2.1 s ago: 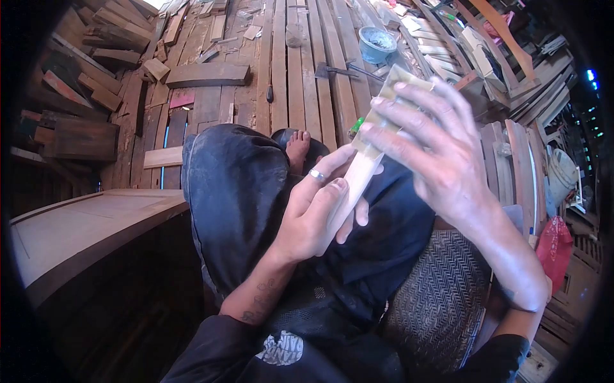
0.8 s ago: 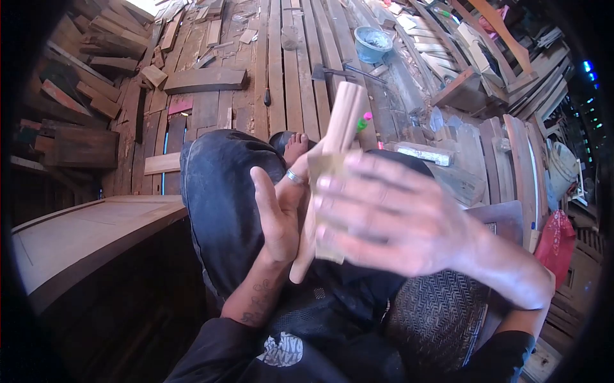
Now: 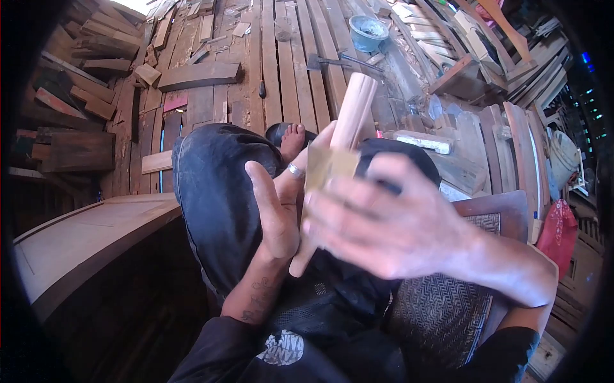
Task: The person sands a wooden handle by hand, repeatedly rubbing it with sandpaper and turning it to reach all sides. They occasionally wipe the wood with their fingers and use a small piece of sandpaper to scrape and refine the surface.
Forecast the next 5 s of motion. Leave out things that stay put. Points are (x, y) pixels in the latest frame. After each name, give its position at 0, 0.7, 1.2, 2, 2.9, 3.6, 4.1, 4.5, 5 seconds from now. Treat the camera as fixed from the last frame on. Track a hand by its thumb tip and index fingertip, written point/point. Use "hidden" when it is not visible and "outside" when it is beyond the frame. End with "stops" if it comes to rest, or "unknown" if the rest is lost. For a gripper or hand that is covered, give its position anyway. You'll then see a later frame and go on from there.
wooden handle: (336, 158) (345, 154) (355, 157) (340, 152) (342, 148) (339, 149) stops
folded piece of sandpaper: (331, 174) (338, 169) (382, 115) (334, 211) (357, 200) (367, 154) (377, 170) (376, 165) (378, 160)
left hand: (226, 164)/(331, 132) (289, 172)/(340, 141) (341, 190)/(342, 132) (269, 148)/(329, 130) (256, 151)/(337, 133) (258, 154)/(339, 135) (274, 158)/(333, 136) (272, 152)/(333, 135) (272, 151)/(337, 135)
right hand: (337, 238)/(319, 226) (360, 185)/(343, 165) (396, 142)/(388, 98) (347, 231)/(335, 207) (361, 227)/(341, 194) (368, 180)/(353, 141) (368, 189)/(348, 164) (368, 191)/(343, 163) (369, 190)/(349, 167)

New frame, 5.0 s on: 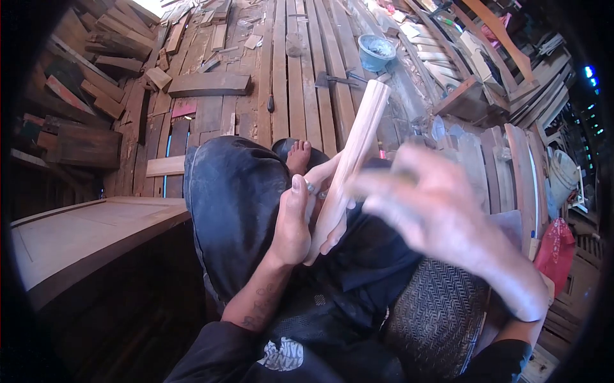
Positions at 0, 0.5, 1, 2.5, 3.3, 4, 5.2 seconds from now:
wooden handle: (345, 170) (346, 172) (347, 173) (354, 180) (353, 178) (355, 177) (349, 177)
folded piece of sandpaper: (384, 182) (383, 186) (384, 184) (378, 198) (376, 201) (368, 210) (392, 168)
left hand: (289, 170)/(346, 157) (292, 170)/(344, 158) (294, 170)/(346, 157) (315, 170)/(356, 156) (318, 175)/(354, 157) (311, 176)/(354, 157) (282, 171)/(351, 160)
right hand: (374, 209)/(358, 188) (372, 216)/(355, 193) (373, 211)/(357, 186) (374, 223)/(360, 194) (372, 226)/(359, 200) (363, 237)/(346, 211) (380, 206)/(364, 180)

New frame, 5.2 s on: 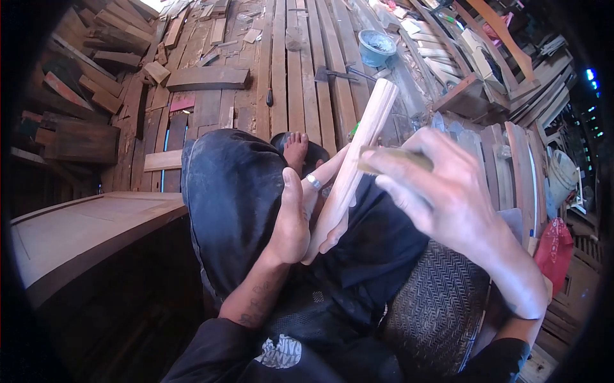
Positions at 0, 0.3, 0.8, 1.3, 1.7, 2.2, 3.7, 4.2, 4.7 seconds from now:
wooden handle: (349, 170) (354, 174) (357, 175) (343, 160) (284, 137) (303, 141) (333, 157) (335, 157) (336, 161)
folded piece of sandpaper: (393, 161) (399, 155) (410, 139) (413, 90) (398, 131) (343, 192) (387, 104) (393, 81) (384, 87)
left hand: (280, 162)/(351, 154) (284, 164)/(357, 155) (289, 166)/(357, 156) (274, 163)/(337, 146) (270, 153)/(269, 113) (282, 161)/(289, 123) (316, 176)/(327, 135) stops
right hand: (380, 200)/(365, 173) (389, 177)/(374, 149) (396, 165)/(386, 137) (433, 122)/(428, 97) (405, 156)/(397, 111) (352, 217)/(332, 191) (395, 119)/(377, 87) (399, 111)/(376, 85) (398, 110)/(375, 81)

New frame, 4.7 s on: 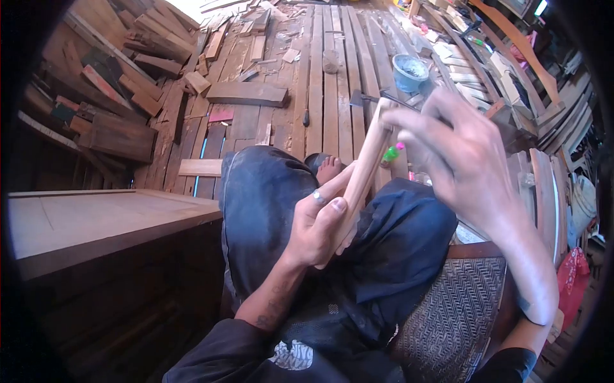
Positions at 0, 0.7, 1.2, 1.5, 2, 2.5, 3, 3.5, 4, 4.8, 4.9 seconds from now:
wooden handle: (360, 184) (360, 186) (360, 185) (357, 200) (343, 214) (350, 219) (351, 221) (348, 220) (347, 218) (353, 224) (340, 217)
folded piece of sandpaper: (401, 122) (408, 124) (408, 119) (391, 161) (386, 170) (382, 154) (393, 157) (381, 169) (375, 164) (380, 167) (385, 169)
left hand: (341, 197)/(354, 163) (342, 199)/(354, 164) (346, 196)/(354, 163) (351, 197)/(362, 183) (340, 194)/(353, 194) (346, 200)/(361, 197) (349, 204)/(365, 202) (347, 201)/(364, 197) (347, 200)/(361, 197) (352, 207)/(362, 199) (344, 201)/(353, 194)
right hand: (413, 142)/(392, 117) (425, 135)/(405, 110) (415, 134)/(405, 101) (401, 174)/(391, 137) (388, 186)/(390, 152) (381, 157)/(387, 147) (392, 163)/(387, 145) (384, 173)/(374, 150) (382, 173)/(376, 149) (377, 174)/(373, 144) (381, 171)/(378, 144)

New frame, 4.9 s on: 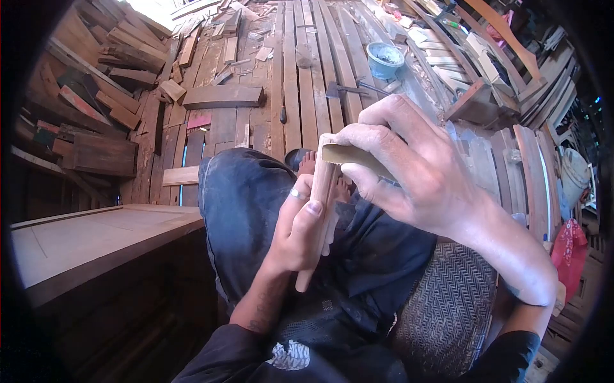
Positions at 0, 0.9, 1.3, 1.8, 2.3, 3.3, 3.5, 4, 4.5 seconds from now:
wooden handle: (318, 213) (320, 216) (334, 220) (327, 219) (325, 219) (334, 219) (324, 216) (325, 217) (319, 214)
folded piece of sandpaper: (355, 159) (355, 159) (354, 156) (352, 168) (333, 191) (373, 117) (344, 167) (337, 176) (338, 158)
left hand: (318, 197)/(330, 188) (322, 204)/(332, 183) (337, 213)/(343, 202) (330, 213)/(339, 199) (325, 210)/(340, 195) (333, 209)/(347, 199) (322, 202)/(340, 192) (324, 201)/(340, 195) (314, 196)/(314, 150)
right hand: (352, 162)/(344, 134) (353, 166)/(341, 132) (354, 163)/(338, 129) (350, 176)/(338, 138) (340, 188)/(327, 160) (380, 126)/(372, 102) (355, 174)/(342, 154) (348, 174)/(338, 155) (357, 169)/(342, 143)

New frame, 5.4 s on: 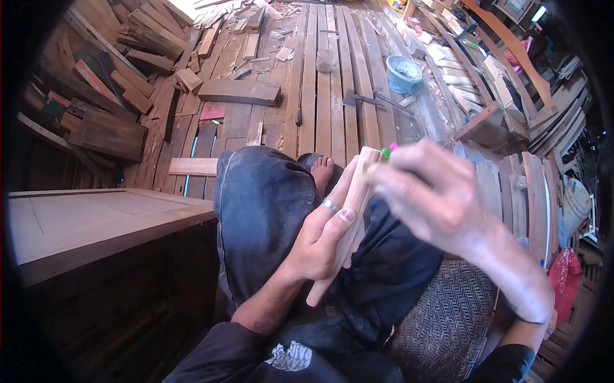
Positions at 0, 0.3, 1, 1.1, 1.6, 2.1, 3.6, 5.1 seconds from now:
folded piece of sandpaper: (378, 174) (378, 174) (377, 185) (380, 165) (374, 193) (382, 167) (378, 181) (375, 182)
right hand: (384, 191)/(379, 175) (381, 195)/(382, 183) (382, 200)/(382, 187) (383, 196)/(386, 183) (392, 188)/(389, 172) (388, 201)/(378, 184) (391, 197)/(379, 179) (382, 201)/(390, 192)

